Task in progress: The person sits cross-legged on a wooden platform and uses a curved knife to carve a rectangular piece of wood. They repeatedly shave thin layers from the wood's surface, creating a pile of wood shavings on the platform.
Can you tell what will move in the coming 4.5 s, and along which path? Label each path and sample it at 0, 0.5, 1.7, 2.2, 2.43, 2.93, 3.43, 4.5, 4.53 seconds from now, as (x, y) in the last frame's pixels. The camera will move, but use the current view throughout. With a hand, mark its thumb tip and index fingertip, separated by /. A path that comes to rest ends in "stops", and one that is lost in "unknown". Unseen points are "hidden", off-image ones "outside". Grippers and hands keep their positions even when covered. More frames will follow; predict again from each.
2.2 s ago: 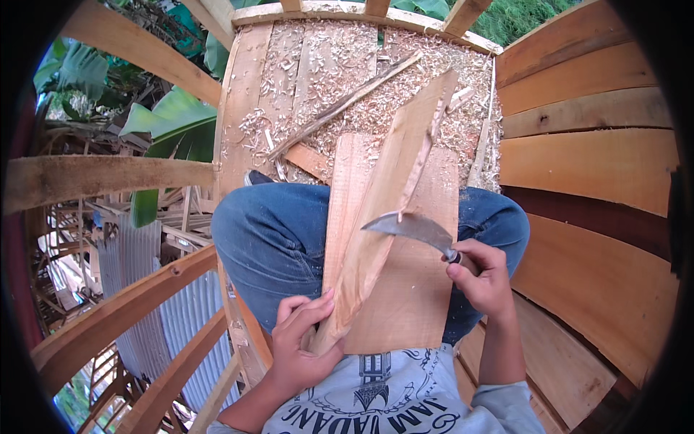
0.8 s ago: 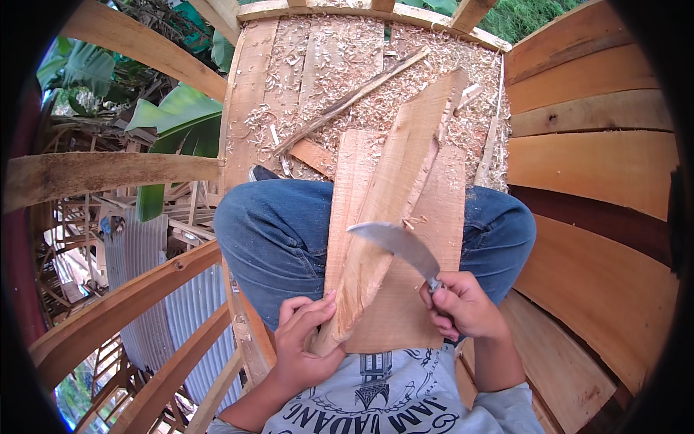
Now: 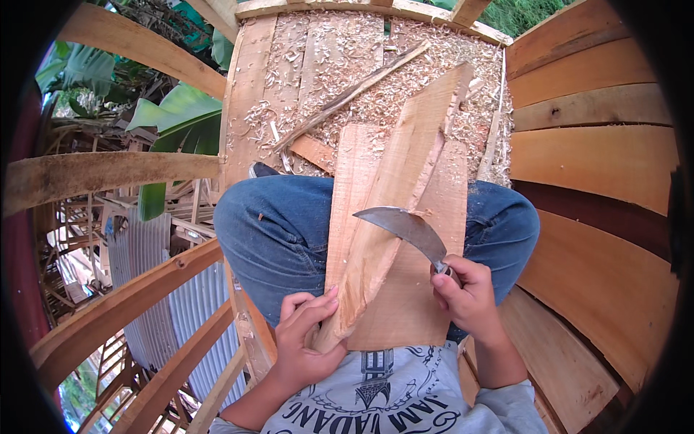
curved knife with wooden handle: (414, 230) (412, 230) (412, 225) (412, 226) (407, 221) (398, 215) (383, 204) (397, 221) (397, 220)
long wood piece with bark edge: (396, 195) (396, 197) (391, 191) (393, 192) (389, 190) (377, 187) (363, 186) (369, 190) (369, 190)
left hand: (340, 338)/(337, 306) (337, 338)/(334, 306) (336, 341)/(332, 307) (336, 340)/(333, 305) (336, 339)/(331, 303) (333, 337)/(325, 303) stops
right hand: (428, 277)/(429, 277) (418, 273)/(429, 264) (433, 278)/(424, 286) (430, 272)/(431, 272) (421, 266)/(429, 258) (408, 251)/(423, 245) (398, 231)/(416, 223) (422, 278)/(427, 288) (421, 276)/(426, 286)

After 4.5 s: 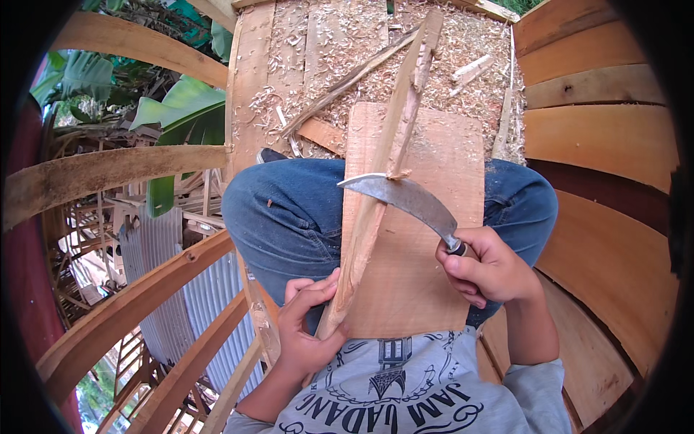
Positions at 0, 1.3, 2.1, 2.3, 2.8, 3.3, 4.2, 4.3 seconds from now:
curved knife with wooden handle: (414, 201) (430, 164) (410, 199) (399, 195) (399, 195) (401, 197) (390, 198) (392, 199)
long wood piece with bark edge: (383, 170) (389, 173) (374, 169) (366, 166) (370, 167) (372, 170) stops
right hand: (441, 260)/(445, 270) (417, 219)/(433, 220) (418, 249)/(425, 249) (413, 241)/(421, 240) (408, 234)/(422, 235) (405, 230)/(422, 237) (397, 260)/(400, 251) (402, 250)/(405, 246)

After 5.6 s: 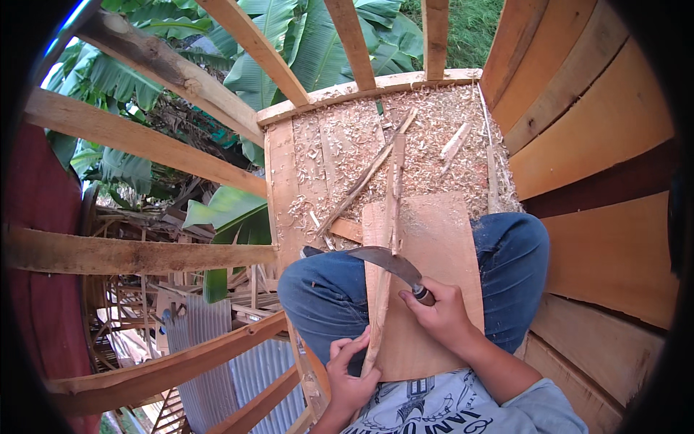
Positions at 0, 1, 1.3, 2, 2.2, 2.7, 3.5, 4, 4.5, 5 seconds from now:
curved knife with wooden handle: (395, 264) (398, 260) (401, 258) (401, 258) (401, 256) (397, 252) (391, 274) (394, 267) (387, 292) (391, 263)
right hand: (405, 295)/(408, 285) (406, 285)/(419, 287) (410, 282)/(422, 285) (414, 277)/(426, 278) (418, 272)/(428, 274) (416, 257)/(429, 262) (403, 306)/(419, 312) (407, 299)/(412, 297) (412, 306)/(423, 303) (406, 305)/(413, 304)

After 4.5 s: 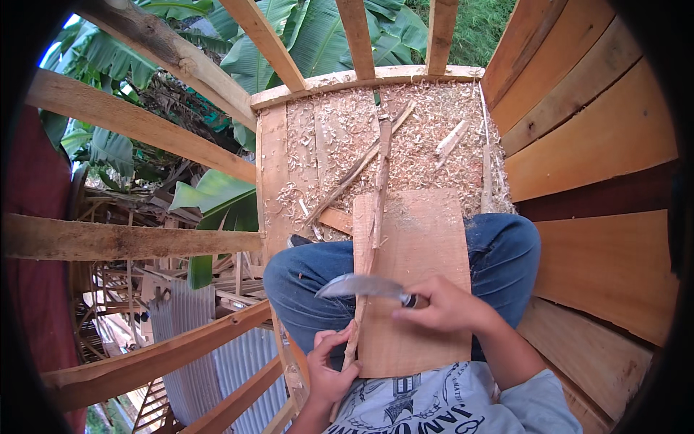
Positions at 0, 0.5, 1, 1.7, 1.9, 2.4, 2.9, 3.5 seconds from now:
curved knife with wooden handle: (375, 286) (380, 257) (392, 250) (394, 248) (391, 251) (385, 247) (389, 236) (388, 237)
right hand: (400, 302)/(411, 300) (394, 301)/(400, 299) (400, 275)/(411, 277) (411, 264)/(422, 265) (403, 279)/(411, 276) (392, 283)/(400, 284) (396, 275)/(404, 274) (406, 253)/(418, 256)

